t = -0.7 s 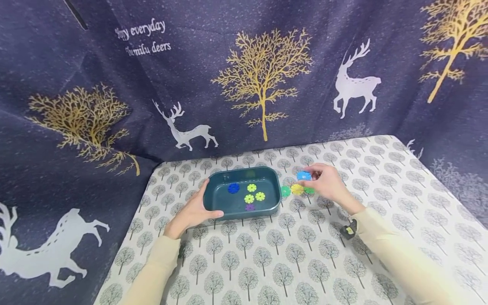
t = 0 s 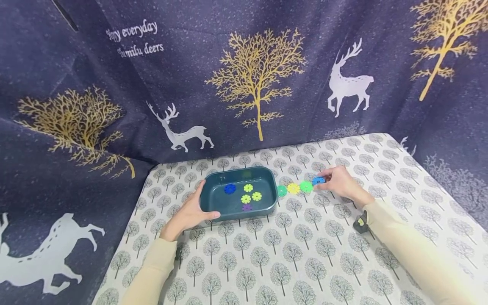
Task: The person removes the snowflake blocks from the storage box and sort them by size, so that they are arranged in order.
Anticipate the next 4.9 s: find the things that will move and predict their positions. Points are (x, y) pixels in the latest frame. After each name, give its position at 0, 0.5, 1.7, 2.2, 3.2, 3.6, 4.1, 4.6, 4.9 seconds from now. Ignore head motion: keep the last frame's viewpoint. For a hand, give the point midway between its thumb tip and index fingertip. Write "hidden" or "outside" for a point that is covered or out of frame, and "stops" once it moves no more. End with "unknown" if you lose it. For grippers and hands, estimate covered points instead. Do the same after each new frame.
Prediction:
right hand: (315, 183) (314, 184) (310, 179) (283, 175) (234, 186) (229, 192) (227, 194) stops

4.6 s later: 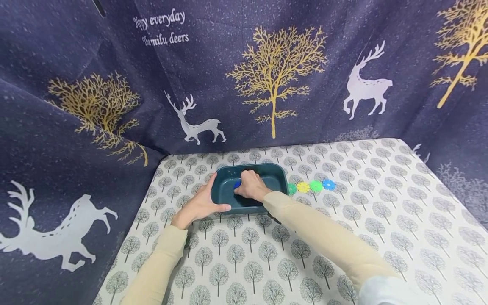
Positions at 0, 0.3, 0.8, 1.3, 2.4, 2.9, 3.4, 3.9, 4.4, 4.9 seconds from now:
dark blue snowflake block: (238, 185) (237, 185) (239, 184) (238, 187) (237, 194) (241, 193) (253, 189) (273, 186) (300, 180) (328, 177)
right hand: (237, 190) (236, 192) (236, 189) (236, 188) (234, 196) (237, 194) (249, 190) (270, 189) (297, 183) (326, 178)

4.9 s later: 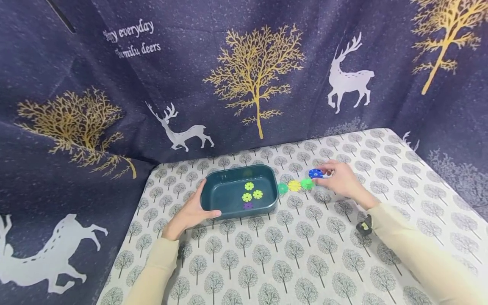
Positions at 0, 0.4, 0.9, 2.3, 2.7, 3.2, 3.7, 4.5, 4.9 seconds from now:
dark blue snowflake block: (316, 174) (330, 175) (333, 178) stops
right hand: (314, 175) (328, 175) (331, 178) (316, 166) (281, 173) (249, 182) (244, 184) (249, 189) (248, 192)

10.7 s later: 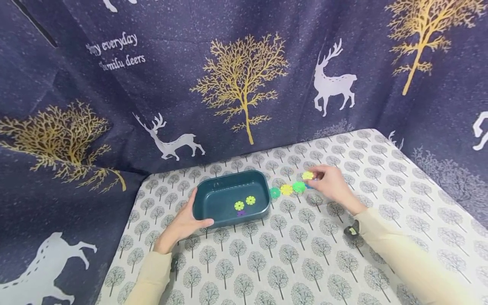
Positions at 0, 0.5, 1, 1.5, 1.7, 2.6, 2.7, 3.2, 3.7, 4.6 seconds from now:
small yellow-green snowflake block: (308, 175) (335, 174) (334, 175) stops
right hand: (306, 177) (332, 176) (333, 177) (332, 177) (332, 176) (250, 190) (244, 194) (241, 201) (248, 200) (246, 202)

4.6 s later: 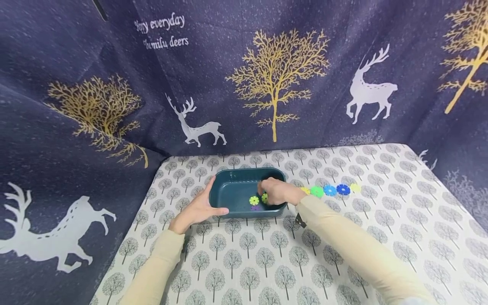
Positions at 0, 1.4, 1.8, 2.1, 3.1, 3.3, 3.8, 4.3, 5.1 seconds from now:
small yellow-green snowflake block: (265, 198) (276, 185) (292, 182) (303, 180) (371, 179) (371, 182) (370, 185) stops
right hand: (264, 199) (274, 188) (289, 186) (301, 183) (368, 181) (368, 184) (366, 187) (367, 185) (305, 185)

